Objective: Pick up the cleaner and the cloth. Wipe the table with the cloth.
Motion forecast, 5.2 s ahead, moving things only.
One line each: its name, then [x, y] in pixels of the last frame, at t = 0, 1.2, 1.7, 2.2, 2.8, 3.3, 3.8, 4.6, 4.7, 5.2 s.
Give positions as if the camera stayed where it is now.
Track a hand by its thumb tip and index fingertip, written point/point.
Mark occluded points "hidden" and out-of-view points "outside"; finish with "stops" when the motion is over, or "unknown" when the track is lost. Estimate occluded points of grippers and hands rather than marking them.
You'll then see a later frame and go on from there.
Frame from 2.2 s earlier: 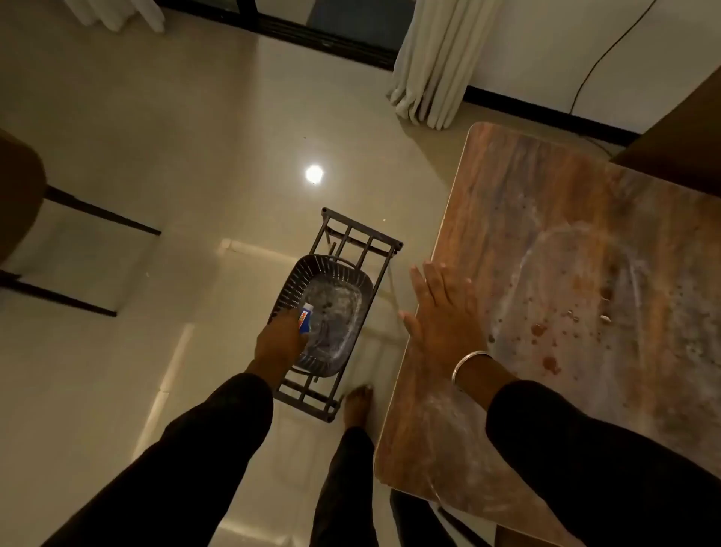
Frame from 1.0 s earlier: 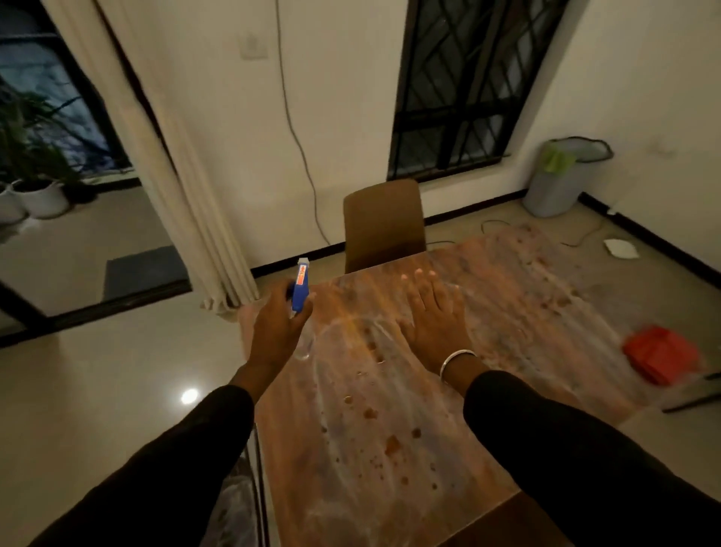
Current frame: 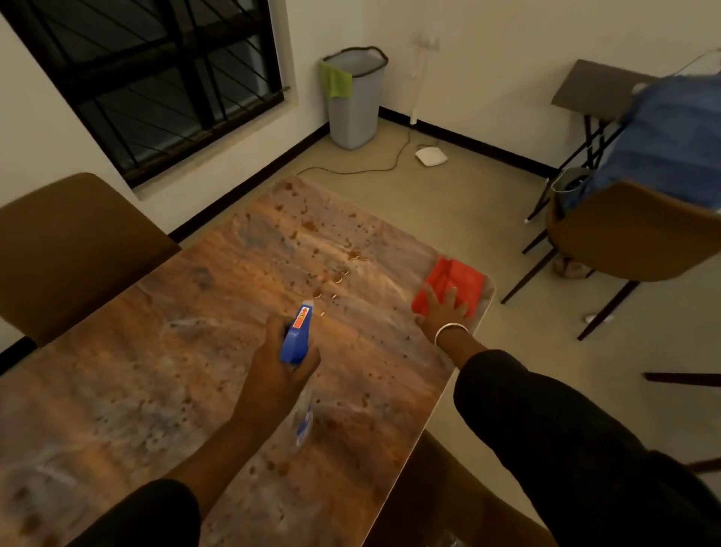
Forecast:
clear spray bottle with blue nozzle: [299, 367] outside outside outside outside outside outside outside outside outside
red cloth: [451, 286] [126, 391] outside outside outside outside outside outside outside outside
left hand: [319, 347]/[306, 332] outside outside outside outside outside outside outside outside outside
right hand: [417, 317]/[429, 288] [129, 387]/[140, 391] outside outside outside outside outside outside outside outside

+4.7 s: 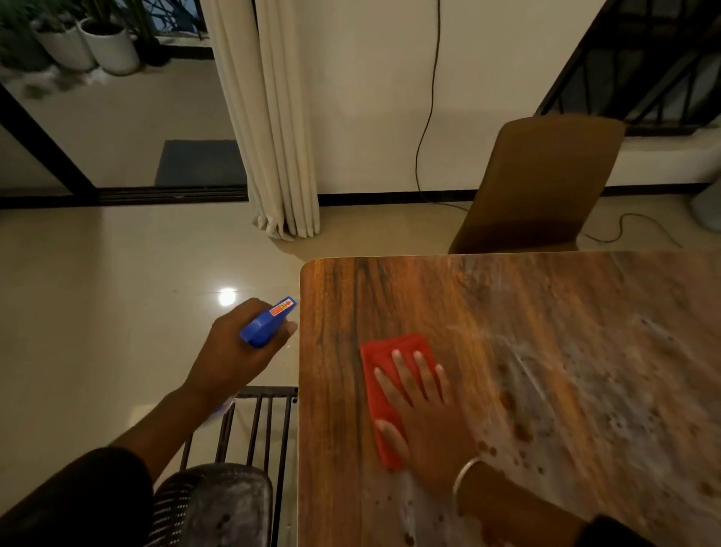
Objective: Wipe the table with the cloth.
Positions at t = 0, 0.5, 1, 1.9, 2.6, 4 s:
clear spray bottle with blue nozzle: [248, 346] [318, 295] [399, 296] [516, 290] [552, 310] [575, 325]
red cloth: [406, 397] [410, 362] [480, 305] [564, 377] [601, 368] [629, 324]
left hand: [291, 327]/[281, 327] [363, 287]/[353, 273] [450, 278]/[443, 272] [558, 257]/[556, 263] [607, 290]/[578, 285] [599, 309]/[597, 308]
right hand: [381, 416]/[385, 368] [382, 375]/[387, 333] [451, 308]/[465, 275] [543, 385]/[545, 345] [581, 366]/[581, 332] [613, 322]/[613, 294]

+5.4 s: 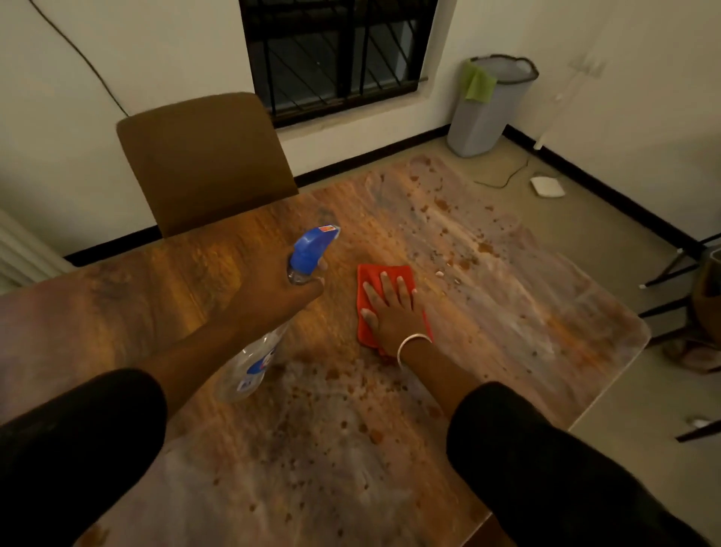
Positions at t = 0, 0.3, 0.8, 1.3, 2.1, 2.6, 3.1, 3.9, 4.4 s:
clear spray bottle with blue nozzle: [286, 305] [304, 277] [315, 215] [321, 203] [303, 179] [271, 173] [330, 168] [360, 160] [361, 162]
red cloth: [389, 307] [430, 287] [439, 263] [416, 247] [423, 204] [382, 189] [410, 172] [424, 167] [429, 189]
left hand: [322, 282]/[324, 265] [339, 263]/[337, 254] [332, 218]/[325, 209] [345, 195]/[335, 194] [327, 169]/[322, 163] [295, 151]/[294, 144] [354, 151]/[351, 147] [385, 141]/[385, 138] [384, 144]/[385, 139]
right hand: [366, 309]/[368, 281] [408, 284]/[416, 260] [418, 259]/[428, 239] [403, 249]/[403, 227] [401, 198]/[410, 185] [363, 186]/[369, 171] [395, 171]/[400, 157] [408, 170]/[409, 158] [412, 189]/[419, 177]

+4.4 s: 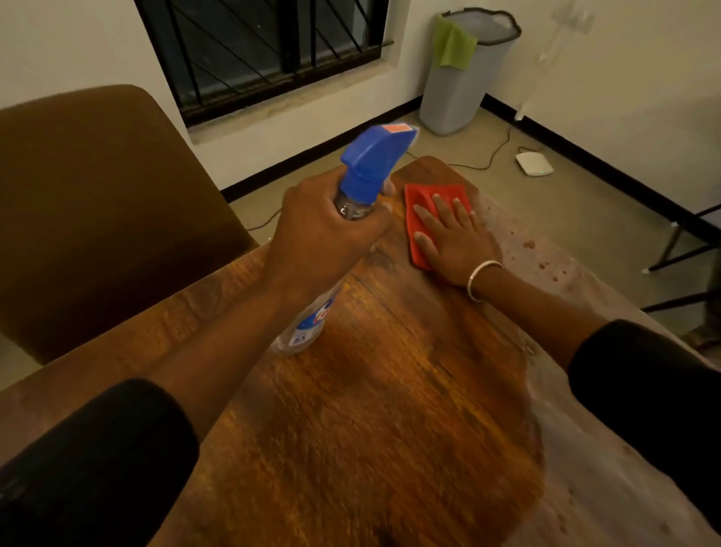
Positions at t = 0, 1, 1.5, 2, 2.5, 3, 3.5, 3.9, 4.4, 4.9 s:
clear spray bottle with blue nozzle: [341, 237] [417, 286] [497, 302] [491, 319] [446, 311] [505, 350] [589, 503] [622, 527] [648, 473] [659, 460]
red cloth: [440, 226] [507, 309] [524, 346] [542, 304] [533, 297] [534, 295] [706, 389] outside outside outside
left hand: [385, 198]/[386, 186] [465, 276]/[458, 260] [542, 305]/[546, 300] [548, 320]/[535, 305] [510, 282]/[511, 258] [555, 344]/[581, 332] [615, 514]/[689, 523] outside/[643, 519] outside outside
right hand: [416, 230]/[421, 205] [484, 319]/[485, 280] [494, 353]/[494, 312] [514, 307]/[519, 274] [501, 301]/[510, 266] [514, 295]/[512, 267] [706, 388]/[684, 360] [707, 442]/[713, 398] [710, 448]/[719, 407] outside

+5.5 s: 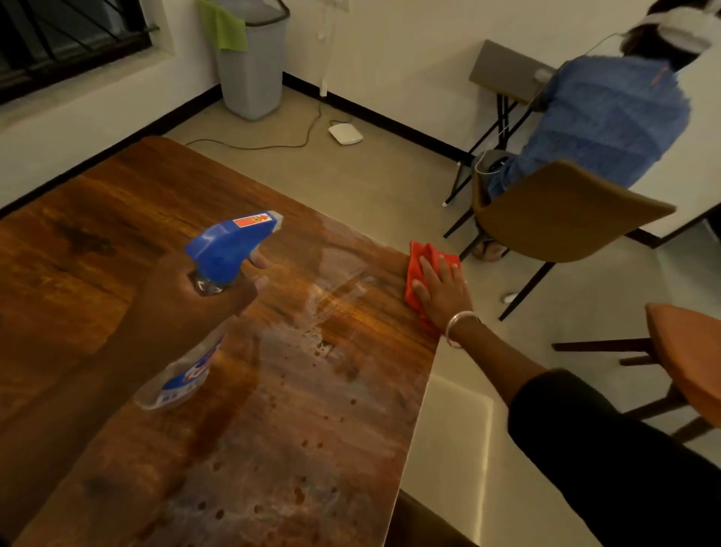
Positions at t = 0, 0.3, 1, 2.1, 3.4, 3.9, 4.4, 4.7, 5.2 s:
clear spray bottle with blue nozzle: [204, 307] [244, 300] [219, 293] [163, 301] [49, 339] [27, 349] [170, 386] [129, 469] outside
red cloth: [431, 282] [390, 306] [362, 287] [304, 305] [329, 347] [330, 396] [306, 398] [405, 352] [381, 398]
left hand: [261, 278]/[259, 265] [299, 282]/[295, 270] [279, 274]/[276, 257] [208, 268]/[203, 278] [124, 306]/[108, 293] [117, 305]/[94, 274] [237, 345]/[232, 349] [208, 404]/[207, 394] outside
right hand: [416, 283]/[425, 258] [369, 324]/[364, 293] [351, 305]/[347, 273] [299, 331]/[288, 299] [307, 387]/[319, 335] [311, 431]/[311, 383] [276, 437]/[278, 386] [370, 366]/[385, 330] [360, 418]/[359, 374]

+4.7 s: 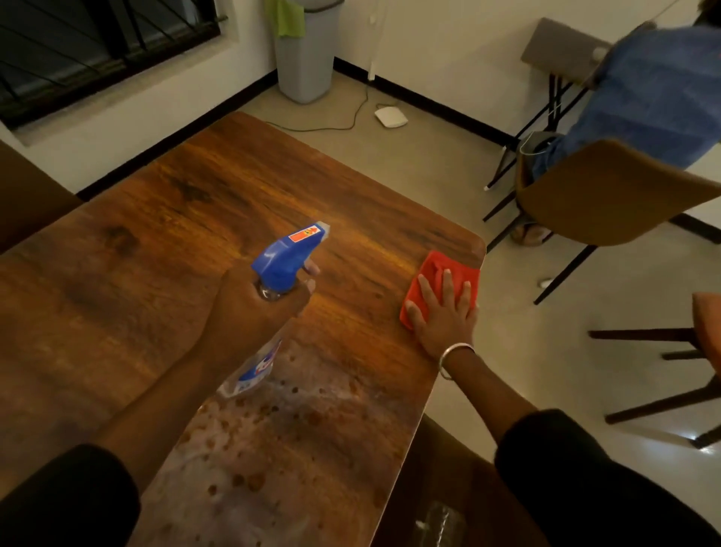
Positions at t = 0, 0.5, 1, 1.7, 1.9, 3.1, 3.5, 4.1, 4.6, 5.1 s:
clear spray bottle with blue nozzle: [269, 305] [223, 380] [146, 448] [112, 467] [143, 450] outside outside outside outside outside
red cloth: [442, 293] [420, 327] [370, 422] [316, 391] [273, 338] [288, 503] outside outside [112, 534] [138, 441]
left hand: [314, 274]/[315, 267] [265, 347]/[266, 346] [193, 393]/[191, 395] [155, 411]/[156, 398] [185, 411]/[176, 404] outside outside outside outside outside
right hand: [412, 301]/[426, 276] [402, 339]/[402, 308] [347, 443]/[336, 395] [291, 410]/[282, 364] [239, 354]/[237, 316] [264, 508]/[262, 462] outside outside outside/[66, 523] [96, 472]/[99, 411]

